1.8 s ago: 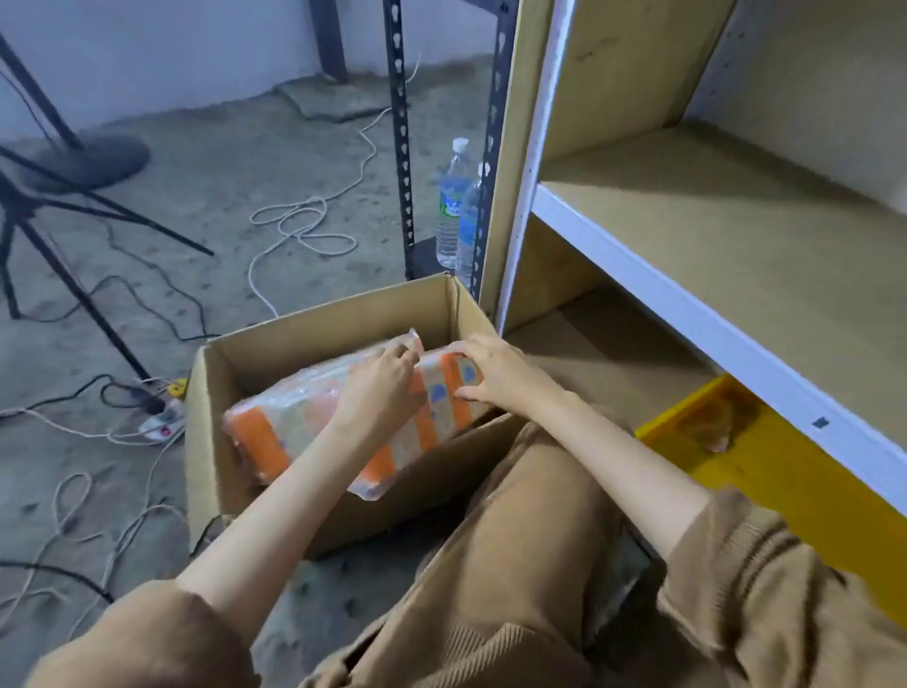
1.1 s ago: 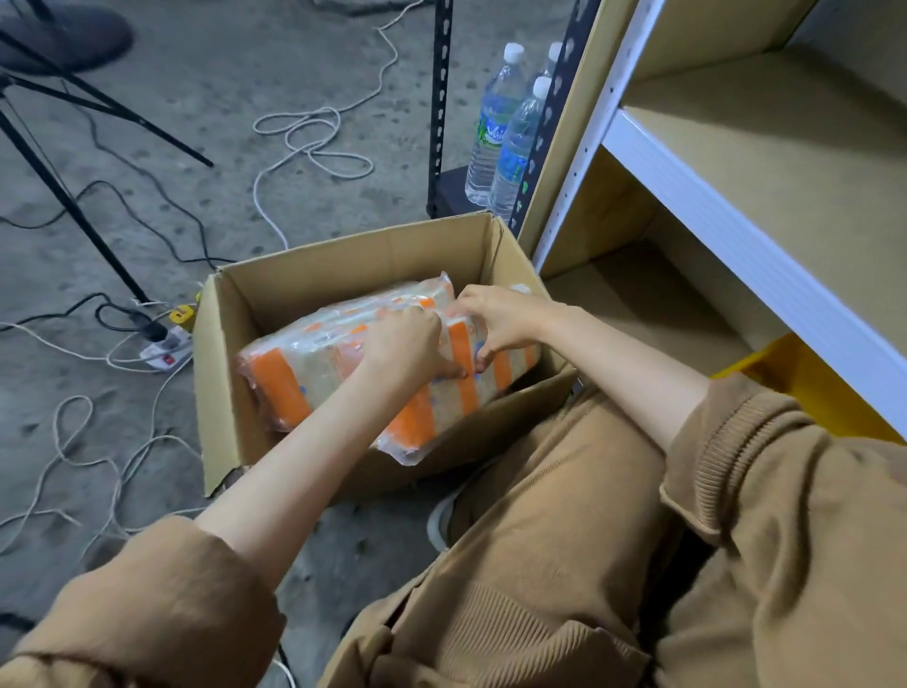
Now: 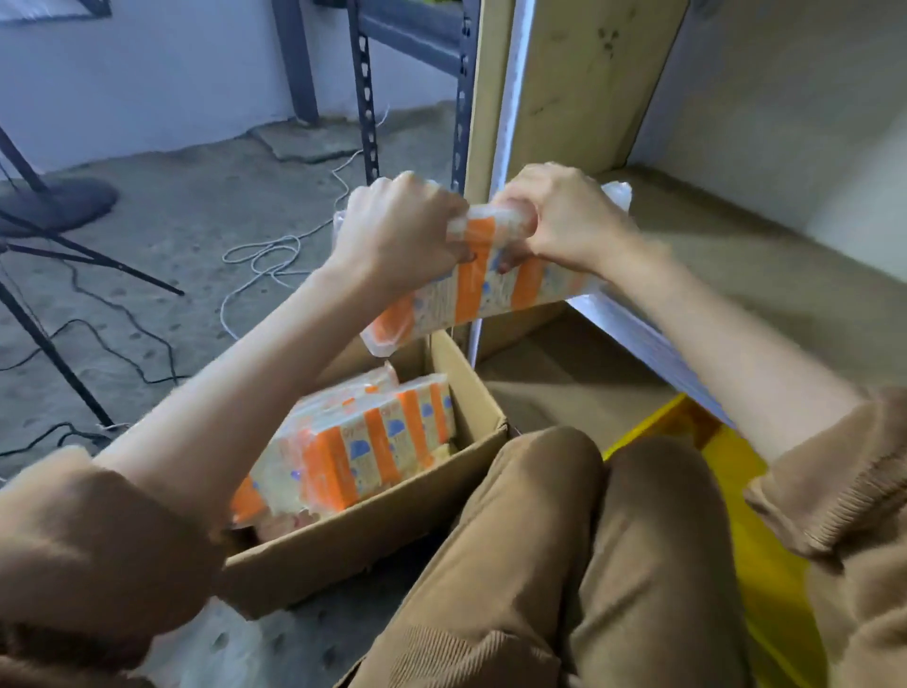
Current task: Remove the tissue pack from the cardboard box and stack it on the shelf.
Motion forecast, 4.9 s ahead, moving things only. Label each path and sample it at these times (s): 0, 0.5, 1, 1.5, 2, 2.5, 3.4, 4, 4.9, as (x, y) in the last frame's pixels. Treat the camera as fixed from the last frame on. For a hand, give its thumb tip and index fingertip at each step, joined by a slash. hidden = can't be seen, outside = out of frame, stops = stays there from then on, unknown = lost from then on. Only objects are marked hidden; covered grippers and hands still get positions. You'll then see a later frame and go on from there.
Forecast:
orange-striped white tissue pack: (482, 270) (680, 230) (650, 242) (643, 241) (628, 210) (616, 178) stops
orange-striped white tissue pack: (377, 443) (377, 443) (377, 443) (377, 443) (377, 443) (377, 443) (377, 443) (377, 443) (383, 465)
left hand: (471, 242)/(461, 214) (680, 195)/(673, 181) (638, 204)/(611, 194) (606, 278)/(618, 220) (613, 230)/(606, 192) (606, 207)/(596, 165) (590, 211)/(585, 190) (470, 353)/(475, 336) (377, 430)/(351, 410)
right hand: (511, 234)/(492, 209) (734, 186)/(706, 177) (681, 220)/(677, 189) (664, 283)/(675, 284) (646, 268)/(659, 273) (649, 259)/(653, 261) (640, 265)/(643, 272) (530, 331)/(527, 314) (389, 437)/(370, 391)

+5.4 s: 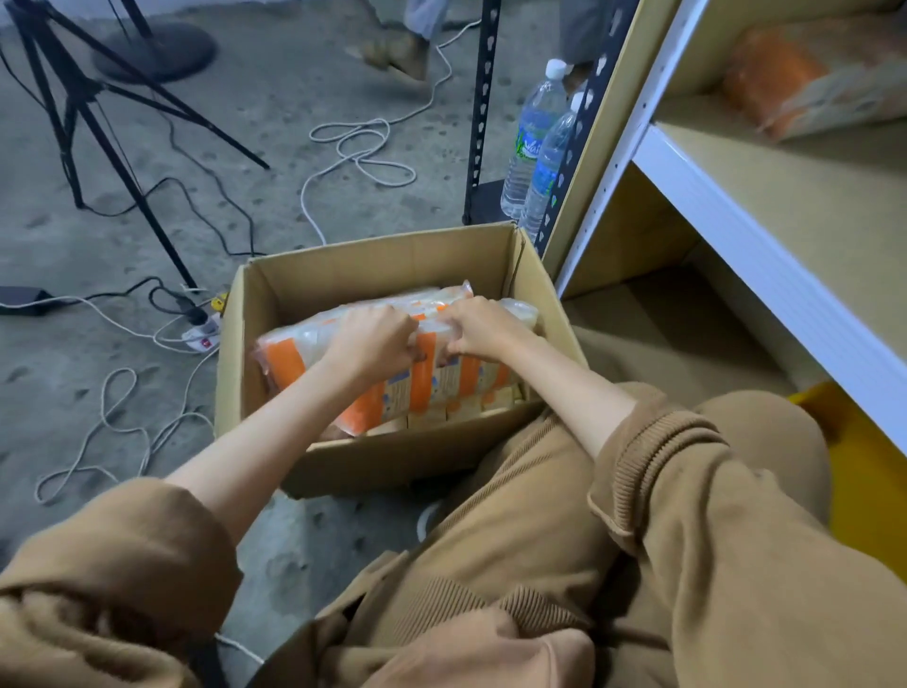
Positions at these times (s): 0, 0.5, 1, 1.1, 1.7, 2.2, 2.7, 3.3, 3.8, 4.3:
orange-striped white tissue pack: (432, 366) (422, 341) (522, 139) (597, 102) (894, 214) (832, 205) (844, 208) outside (847, 37) (844, 35)
left hand: (422, 345)/(409, 331) (406, 334)/(395, 322) (521, 101)/(500, 87) (637, 31)/(602, 27) outside (899, 130)/(867, 106) (789, 215)/outside outside (821, 17)/outside (829, 55)/outside
right hand: (441, 349)/(451, 331) (439, 332)/(443, 319) (586, 85)/(577, 80) (700, 24)/(693, 31) outside outside (879, 246)/(903, 235) (876, 237)/(905, 226) stops

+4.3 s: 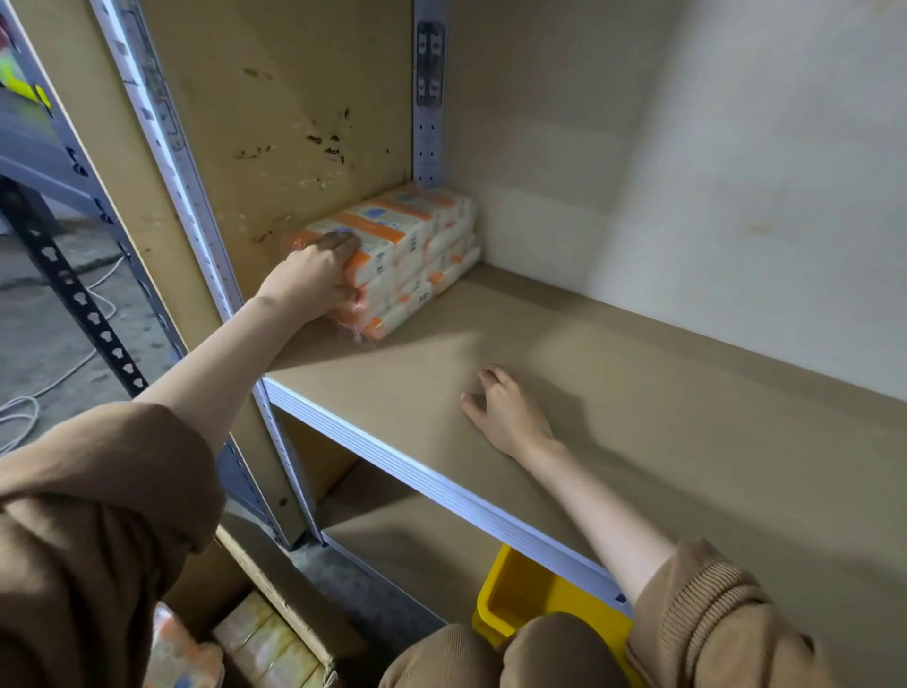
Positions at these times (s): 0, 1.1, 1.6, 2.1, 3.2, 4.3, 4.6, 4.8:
orange-striped tissue pack with white end: (173, 655) (173, 655) (173, 655) outside (121, 666) (499, 366) (496, 362) (484, 347)
left hand: (356, 296)/(354, 231) (175, 581)/(205, 542) outside outside outside (509, 406)/(488, 328) (503, 376)/(457, 321) (476, 346)/(459, 295)
right hand: (466, 394)/(482, 375) (267, 569)/(265, 531) outside outside outside (538, 414)/(528, 333) (535, 378)/(530, 324) (548, 373)/(537, 339)

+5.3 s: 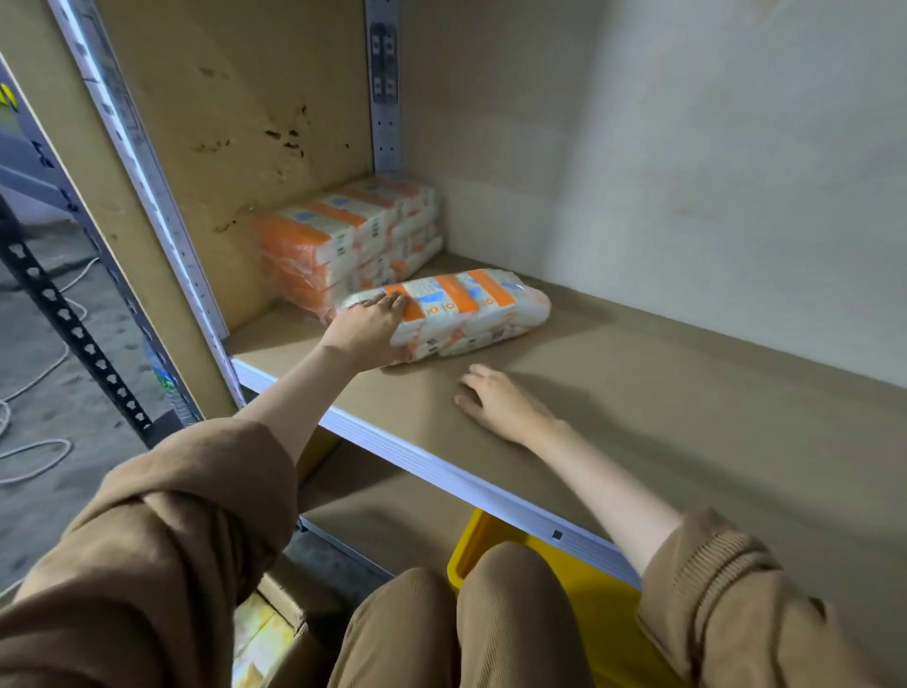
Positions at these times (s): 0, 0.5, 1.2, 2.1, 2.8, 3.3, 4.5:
orange-striped tissue pack with white end: (446, 315) (447, 204) (341, 178) (346, 178) stops
left hand: (413, 348)/(402, 292) (426, 219)/(401, 187) (339, 211)/(309, 168) (354, 205)/(326, 166) (172, 606)/(177, 572) outside outside
right hand: (457, 398)/(464, 387) (419, 375)/(438, 344) (406, 359)/(426, 332) (409, 359)/(424, 341) (208, 551)/(199, 520) outside/(77, 662) (63, 654)/(38, 580)

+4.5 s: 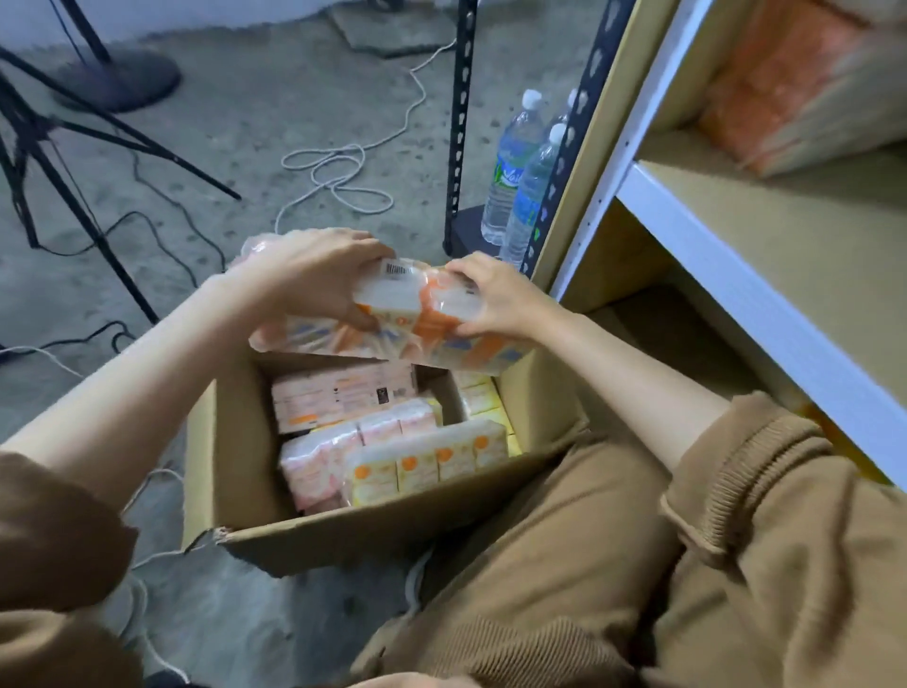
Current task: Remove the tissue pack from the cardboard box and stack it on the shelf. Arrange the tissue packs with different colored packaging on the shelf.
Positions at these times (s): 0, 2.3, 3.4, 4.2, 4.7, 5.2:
orange-striped white tissue pack: (397, 312) (857, 209) outside outside outside outside
left hand: (382, 331)/(399, 252) (764, 236)/(831, 170) outside outside outside (538, 276)/(555, 238)
right hand: (451, 332)/(446, 273) (881, 291)/(902, 276) (881, 275)/(904, 258) (889, 275)/(905, 256) (864, 259)/(868, 231) (629, 300)/(615, 269)

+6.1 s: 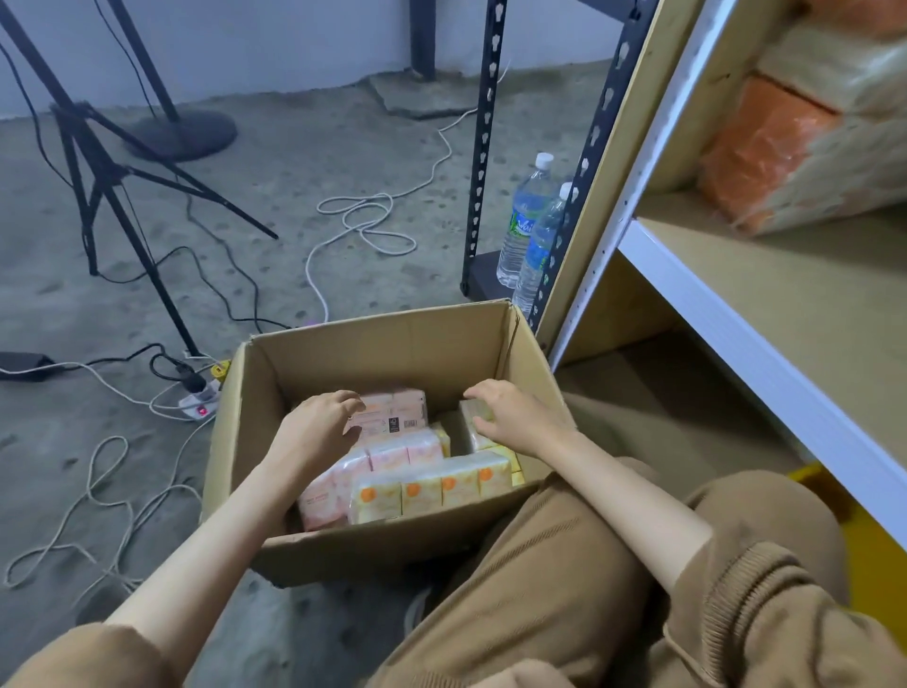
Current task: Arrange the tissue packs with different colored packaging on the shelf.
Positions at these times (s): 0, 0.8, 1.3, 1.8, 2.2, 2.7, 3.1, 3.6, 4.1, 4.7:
pink pocket tissue pack: (371, 468) (373, 467) (370, 471) (359, 459) (382, 385) (551, 375) (715, 365) outside outside outside
yellow pocket tissue pack: (431, 488) (431, 499) (458, 468) (464, 392) (545, 343) outside outside outside outside outside
left hand: (360, 418)/(366, 397) (380, 470)/(359, 439) (387, 474)/(360, 446) (360, 464)/(350, 444) (375, 405)/(379, 364) unknown
right hand: (474, 413)/(462, 387) (453, 499)/(452, 460) (470, 468)/(483, 442) (470, 396)/(495, 394) (556, 353)/(581, 360) outside outside outside outside outside

